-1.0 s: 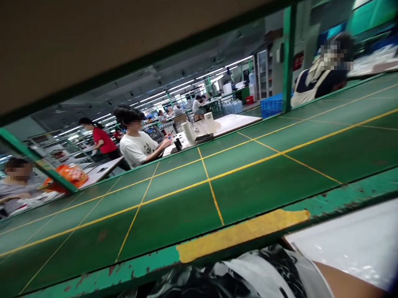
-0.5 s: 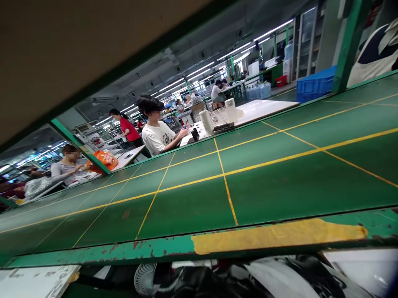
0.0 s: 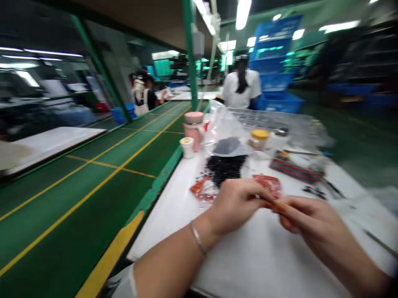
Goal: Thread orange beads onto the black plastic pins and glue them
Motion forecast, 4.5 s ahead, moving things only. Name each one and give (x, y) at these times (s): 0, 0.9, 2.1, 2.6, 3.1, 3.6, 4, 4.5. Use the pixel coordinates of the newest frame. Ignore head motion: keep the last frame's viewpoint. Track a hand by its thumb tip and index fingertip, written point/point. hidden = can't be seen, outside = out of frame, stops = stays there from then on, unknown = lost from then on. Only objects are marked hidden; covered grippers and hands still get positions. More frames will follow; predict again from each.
left hand: (281, 205)/(285, 208) (280, 203)/(279, 204) (275, 202)/(274, 207) (278, 200)/(274, 199) (281, 205)/(276, 204) (276, 204)/(277, 208) (278, 204)/(276, 206) (279, 203)/(280, 205)

